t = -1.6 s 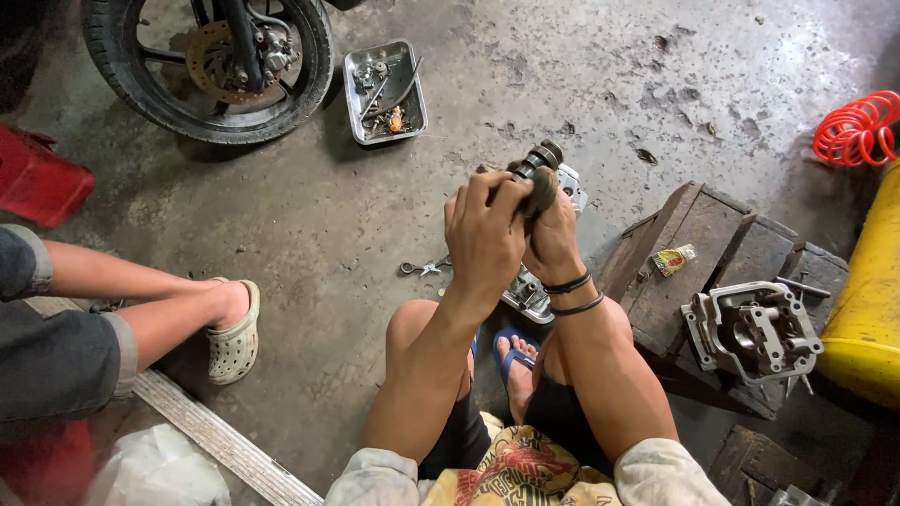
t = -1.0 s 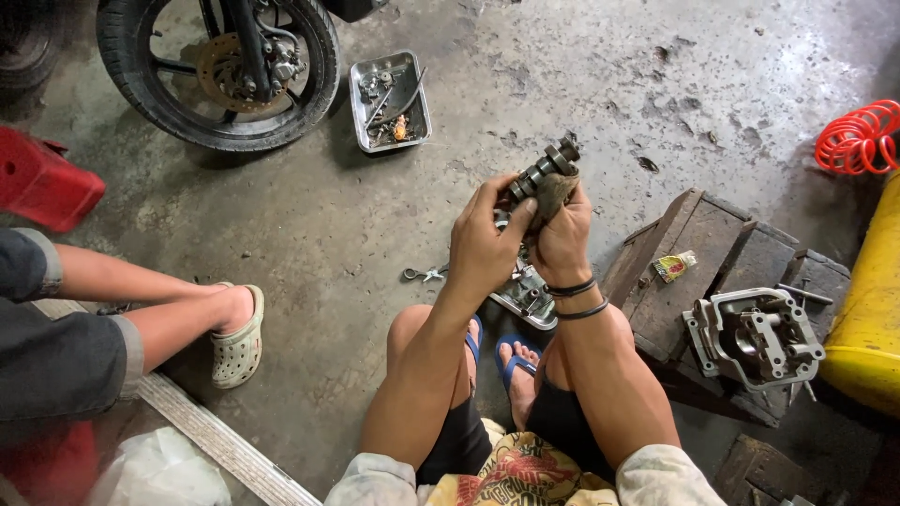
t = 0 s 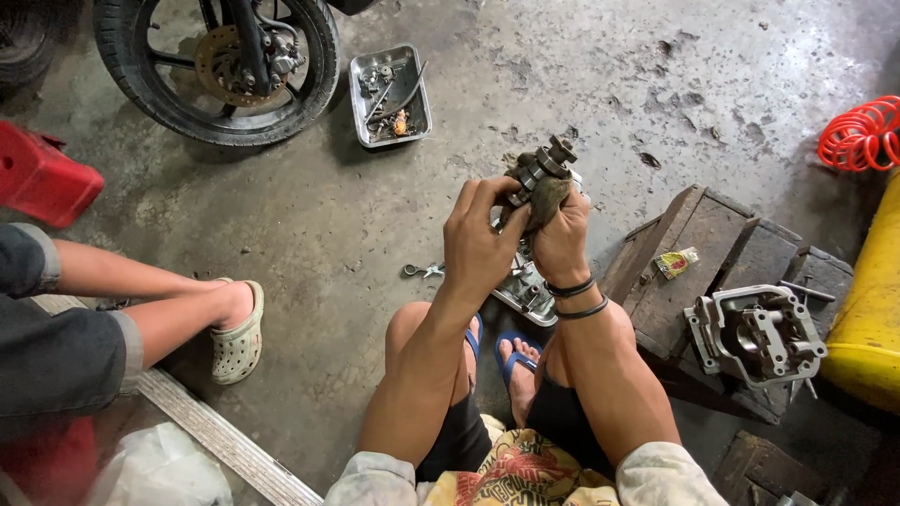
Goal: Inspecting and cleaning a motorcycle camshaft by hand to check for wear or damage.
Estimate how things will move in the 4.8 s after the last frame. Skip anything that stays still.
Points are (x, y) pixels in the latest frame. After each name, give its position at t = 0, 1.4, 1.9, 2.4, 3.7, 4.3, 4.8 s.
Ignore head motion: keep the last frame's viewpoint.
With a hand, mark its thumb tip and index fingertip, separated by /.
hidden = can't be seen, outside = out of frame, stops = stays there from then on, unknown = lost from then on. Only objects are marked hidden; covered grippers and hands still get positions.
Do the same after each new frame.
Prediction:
dirty rag: (548, 198) (545, 199) (552, 196) (545, 197) (536, 197) (530, 208) (526, 207)
left hand: (529, 206)/(516, 186) (529, 203)/(505, 175) (532, 204)/(511, 187) (523, 191)/(504, 202) (516, 198)/(502, 180) (506, 188)/(512, 186) (501, 188)/(514, 198)
right hand: (545, 178)/(525, 170) (544, 178)/(522, 179) (552, 166)/(529, 171) (545, 170)/(534, 181) (539, 170)/(521, 184) (530, 175)/(522, 196) (524, 183)/(526, 196)

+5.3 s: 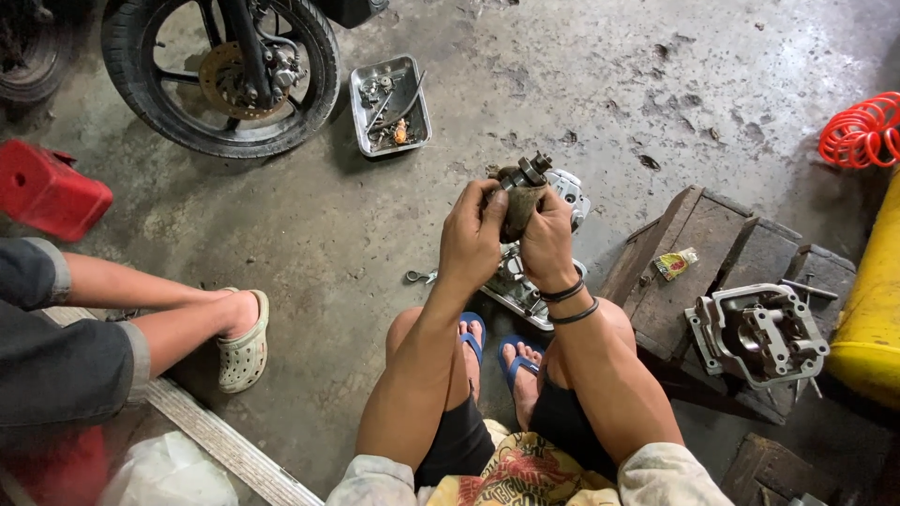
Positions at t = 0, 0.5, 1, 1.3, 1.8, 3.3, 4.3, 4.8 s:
metal camshaft: (516, 180) (518, 177) (514, 179) (504, 176) (504, 177) (503, 177) (515, 190) (729, 309)
dirty rag: (522, 209) (522, 205) (524, 206) (525, 202) (525, 202) (531, 194) (535, 208) (699, 334)
left hand: (498, 191)/(503, 190) (500, 192)/(505, 192) (496, 194)/(504, 191) (491, 193)/(497, 188) (486, 192)/(495, 186) (514, 206)/(490, 188) (517, 213)/(515, 211) (532, 245)/(526, 239)
right hand: (515, 179)/(510, 194) (517, 182)/(516, 195) (515, 185)/(513, 181) (520, 186)/(513, 183) (521, 186)/(512, 184) (524, 185)/(519, 185) (528, 197)/(504, 186) (786, 318)/(750, 304)

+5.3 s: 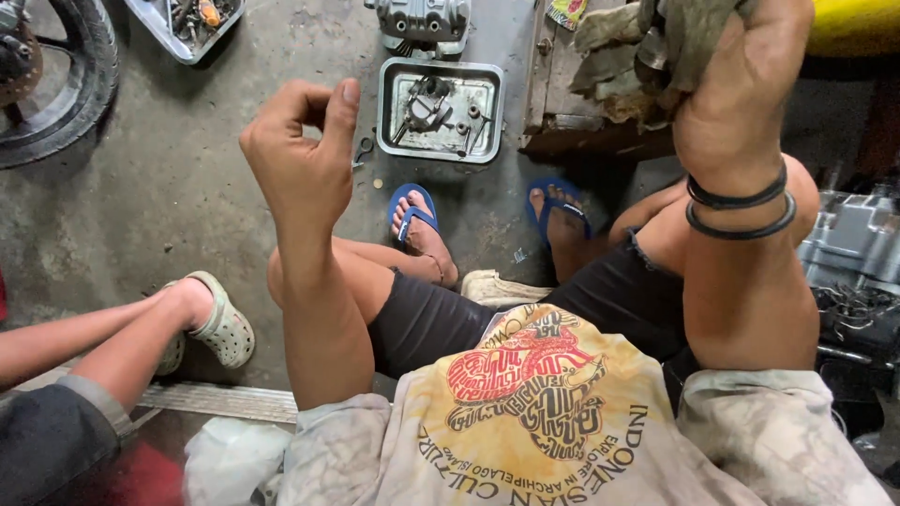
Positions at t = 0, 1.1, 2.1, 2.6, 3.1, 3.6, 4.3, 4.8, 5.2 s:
metal camshaft: (655, 42) (449, 159) (449, 172) (481, 169) (513, 144) (499, 156) (500, 153) (514, 145) (515, 146)
dirty rag: (647, 63) (453, 177) (445, 190) (477, 199) (512, 189) (511, 196) (511, 188) (507, 176) (504, 175)
small metal bushing: hidden hidden (420, 140) (485, 83) (501, 73) (518, 86) (518, 94) (506, 107) (513, 107)
left hand: (348, 84)/(347, 122) (368, 140)/(366, 127) (415, 151)/(412, 135) (482, 93)/(477, 75) (508, 77)/(500, 58) (508, 97)/(513, 80) (512, 110)/(517, 85) (510, 117)/(512, 91) (516, 119)/(517, 88)
right hand: outside (454, 177)/(453, 172) (443, 187)/(445, 165) (484, 167)/(471, 156) (499, 147)/(486, 170) (506, 143)/(489, 163) (499, 159)/(480, 155) (484, 159)/(491, 149) (490, 160)/(495, 142)

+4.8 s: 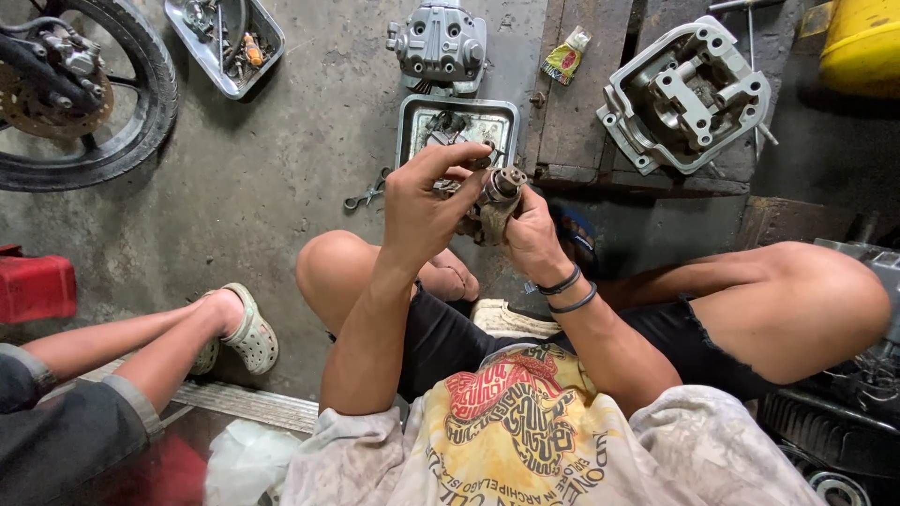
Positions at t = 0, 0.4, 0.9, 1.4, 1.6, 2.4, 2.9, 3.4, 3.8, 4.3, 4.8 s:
metal camshaft: (501, 190) (501, 191) (497, 191) (502, 197) (496, 192) (503, 194) (499, 196) (492, 196) (503, 197) (586, 184) (692, 177)
dirty rag: (494, 219) (490, 218) (490, 221) (498, 223) (497, 222) (502, 226) (498, 224) (495, 227) (508, 227) (572, 220) (658, 214)
small metal bushing: (481, 162) (487, 163) hidden hidden hidden hidden hidden hidden hidden hidden (453, 225)
left hand: (486, 170)/(485, 149) (491, 173)/(488, 146) (485, 172)/(495, 157) (492, 187)/(502, 177) (480, 178)/(492, 169) (483, 188)/(491, 180) (481, 190)/(485, 181) (476, 188)/(482, 178) (453, 167)/(457, 163) (427, 164)/(422, 149) (425, 223)/(430, 214)
right hand: (471, 203)/(479, 193) (476, 204)/(483, 186) (477, 213)/(487, 195) (480, 211)/(493, 200) (485, 214)/(495, 203) (488, 212)/(490, 196) (487, 216)/(495, 208) (480, 212)/(485, 209) (505, 183)/(500, 219) (626, 170)/(582, 155) (730, 202)/(678, 162)

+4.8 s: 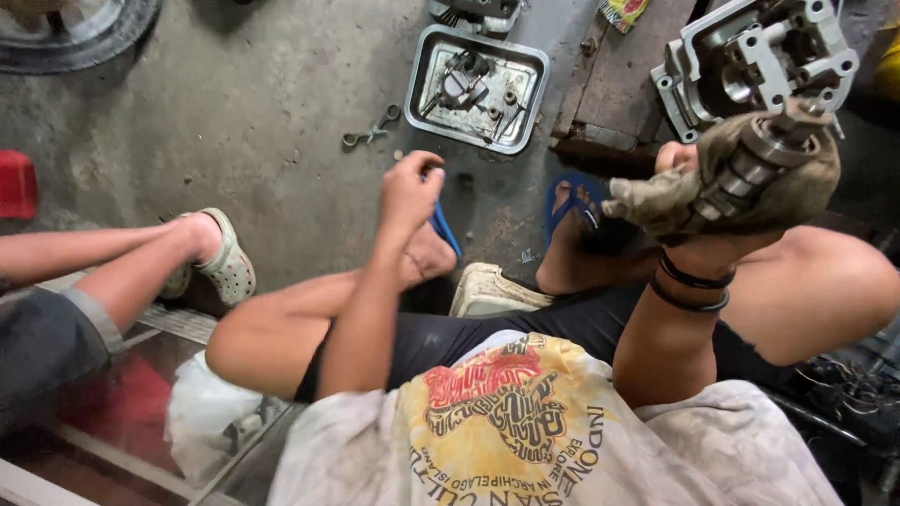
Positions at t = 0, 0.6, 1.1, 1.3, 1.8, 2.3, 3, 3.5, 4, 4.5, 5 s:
metal camshaft: (752, 162) (756, 115) (630, 62) (624, 50) (559, 64) (554, 58) (452, 112) (419, 103) (436, 104) (484, 104) (515, 104)
dirty rag: (703, 197) (700, 157) (609, 96) (599, 90) (553, 88) (550, 86) (448, 148) (414, 156) (425, 155) (468, 152) (490, 147)
small metal bushing: (465, 179) (465, 198) (465, 210) (472, 209) hidden hidden hidden (374, 184) (375, 182) (383, 176) (386, 185)
left hand: (436, 172)/(443, 163) (471, 228)/(478, 228) (468, 217)/(470, 205) (476, 215)/(478, 208) (512, 142)/(513, 135) (430, 130)/(424, 125) (369, 146)/(371, 139) (358, 184)/(371, 179) (369, 186)/(367, 180) (376, 181)/(377, 181) (368, 182)/(385, 181)
right hand: (788, 195)/(739, 142) (792, 131)/(744, 86) (647, 97)/(673, 36) (636, 86)/(642, 19) (551, 85)/(564, 72) (553, 85)/(564, 71) (453, 137)/(455, 122) (422, 126)/(415, 124) (438, 123)/(431, 126) (489, 121)/(477, 123) (516, 113)/(506, 119)

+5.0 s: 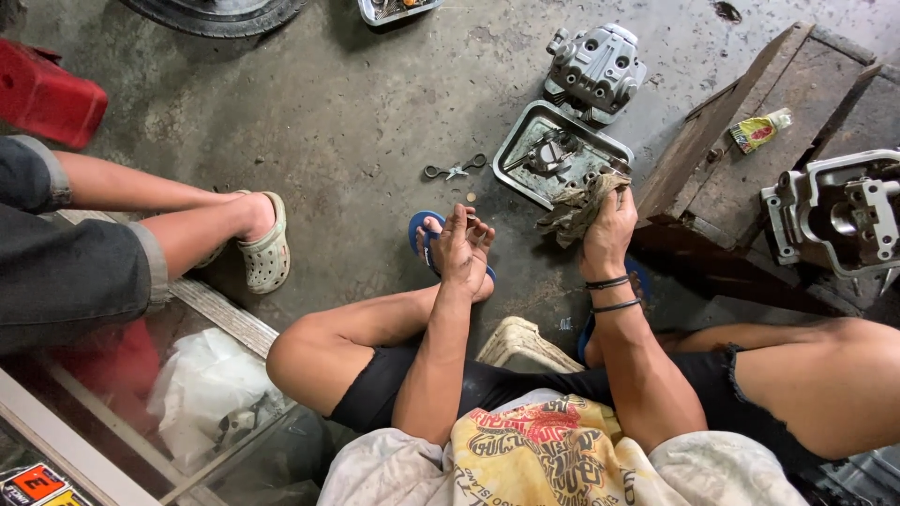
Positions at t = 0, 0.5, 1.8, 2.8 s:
metal camshaft: (613, 179) (624, 179) (575, 199) (515, 262)
dirty rag: (578, 208) (588, 211) (544, 224) (527, 293)
left hand: (457, 206)/(471, 211) (460, 207)/(474, 206) (489, 218)/(487, 210) (484, 229)/(482, 220)
right hand: (612, 186)/(599, 189) (626, 199)/(619, 188) (561, 217)/(562, 210) (502, 276)/(519, 272)

